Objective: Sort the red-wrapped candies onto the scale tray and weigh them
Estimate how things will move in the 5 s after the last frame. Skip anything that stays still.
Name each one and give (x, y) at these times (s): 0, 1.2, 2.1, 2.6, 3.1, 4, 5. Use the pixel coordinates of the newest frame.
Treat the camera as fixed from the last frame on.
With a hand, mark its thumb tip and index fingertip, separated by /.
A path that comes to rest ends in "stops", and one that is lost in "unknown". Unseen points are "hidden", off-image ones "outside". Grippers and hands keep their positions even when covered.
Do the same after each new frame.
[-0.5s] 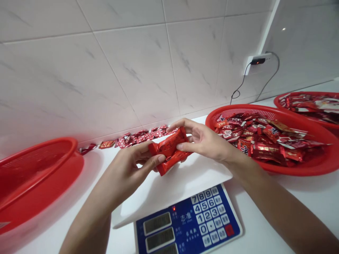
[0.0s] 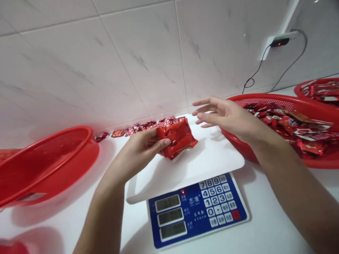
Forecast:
large bright red snack packet: (177, 138) (183, 148) (187, 133) (183, 132) (175, 149) stops
dark red packet with white trim: hidden (165, 152) (173, 152) (162, 152) (154, 127) (249, 81) hidden
left hand: (171, 140)/(171, 145) (155, 128)/(156, 130) (170, 155)/(171, 153) (159, 151)/(157, 146) (146, 130)/(134, 120) (179, 137)/(168, 107) (158, 164)/(161, 144)
right hand: (194, 115)/(191, 108) (193, 117)/(190, 109) (183, 145)/(174, 120) (176, 145)/(170, 118) (175, 142)/(166, 116) (252, 83)/(243, 77) (278, 107)/(266, 104)

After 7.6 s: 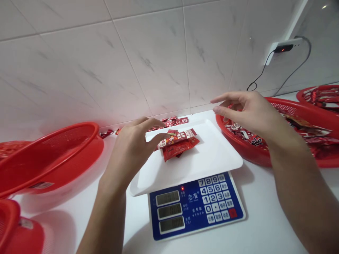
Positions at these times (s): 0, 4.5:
left hand: (163, 133)/(164, 130) (171, 150)/(164, 126)
right hand: (212, 109)/(209, 104) (237, 95)/(237, 86)

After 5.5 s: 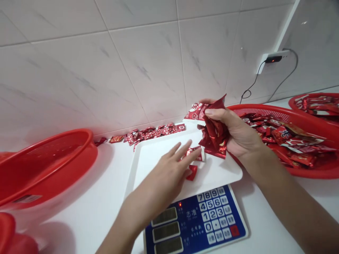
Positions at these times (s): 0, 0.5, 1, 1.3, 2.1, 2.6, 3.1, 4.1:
handful of red-wrapped candies: (213, 127) (215, 131) (212, 134) (211, 133) (203, 151) (209, 143) (209, 142) (206, 153)
small flat red candy packet: (192, 172) (161, 156) (162, 151) (165, 151) (166, 160) stops
red floral candy packet with white ends: (196, 111) (197, 117) (194, 121) (193, 121) (178, 143) (158, 142) (163, 150) (174, 172)
left hand: (183, 166)/(198, 150) (163, 152)/(170, 143) (157, 147)/(157, 146) (161, 149)/(156, 154) (183, 157)/(184, 131) (150, 142)/(149, 150) (156, 148)/(150, 161) (172, 144)/(175, 135)
right hand: (202, 111)/(202, 103) (203, 117)/(202, 106) (200, 121)/(198, 109) (200, 121)/(198, 109) (187, 143)/(177, 133) (192, 133)/(192, 129) (192, 130)/(192, 125) (184, 143)/(177, 132)

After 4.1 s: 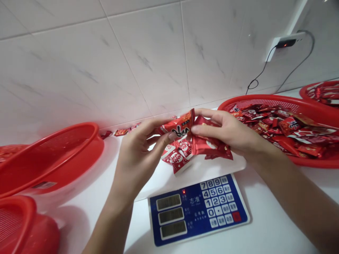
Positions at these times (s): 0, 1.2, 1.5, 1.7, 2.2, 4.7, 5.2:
handful of red-wrapped candies: (210, 141) (217, 136) (210, 142) (206, 148) (204, 154) (213, 127) (196, 144)
orange-red candy packet with black lettering: (179, 126) (172, 130) (170, 142) stops
left hand: (175, 133)/(178, 123) (163, 137)/(167, 126) (177, 138)/(174, 132) (197, 147)/(192, 132) (183, 141)/(187, 134) (129, 122)/(132, 117) (200, 150)/(206, 128)
right hand: (187, 131)/(180, 121) (192, 121)/(191, 119) (186, 129)/(182, 122) (179, 135)/(178, 121) (177, 147)/(173, 129) (194, 109)/(192, 105) (180, 122)/(173, 124)

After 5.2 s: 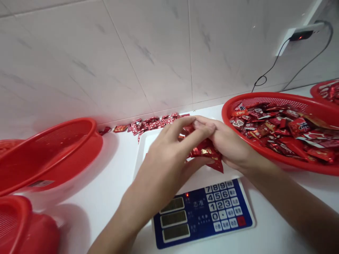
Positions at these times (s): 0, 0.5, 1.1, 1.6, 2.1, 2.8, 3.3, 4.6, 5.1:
handful of red-wrapped candies: (204, 147) (217, 158) (231, 140) (232, 169) (227, 163) (219, 171) (230, 158) (226, 150) (226, 152)
dark red candy packet with gold picture: hidden (187, 137) (166, 125) (177, 145) (187, 147) (184, 158) (173, 144) (176, 159) (179, 170)
left hand: (208, 154)/(217, 130) (184, 136)/(195, 135) (162, 126)/(161, 131) (174, 147)/(174, 151) (185, 163)/(182, 158) (177, 160)/(175, 166) (173, 148)/(170, 150) (176, 165)/(175, 156) (182, 170)/(178, 164)
right hand: (187, 122)/(178, 124) (184, 138)/(192, 148) (203, 121)/(197, 118) (181, 161)/(181, 152) (187, 138)/(197, 143) (180, 161)/(180, 159) (191, 151)/(193, 145) (191, 137)/(190, 128) (192, 141)/(188, 129)

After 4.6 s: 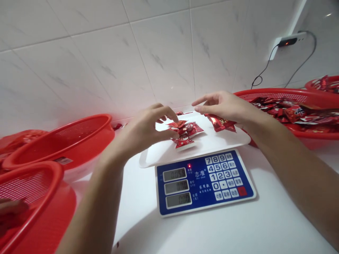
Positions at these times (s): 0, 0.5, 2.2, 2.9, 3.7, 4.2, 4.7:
dark red candy packet with gold picture: (178, 127) (180, 129) (180, 129) (180, 129) (180, 129) (180, 131) (160, 110)
white patterned candy packet with red ends: hidden hidden hidden (265, 94) (204, 94) (204, 104) (201, 107)
left hand: (178, 132)/(177, 125) (182, 127)/(179, 126) (180, 121)/(181, 124) (172, 119)/(172, 121) (172, 117)/(173, 120) (187, 129)/(186, 135) (153, 100)/(156, 107)
right hand: (191, 111)/(190, 108) (192, 113)/(189, 108) (256, 122)/(260, 120) (262, 100)/(260, 101) (197, 96)/(195, 96) (203, 104)/(192, 103) (203, 105)/(193, 105)

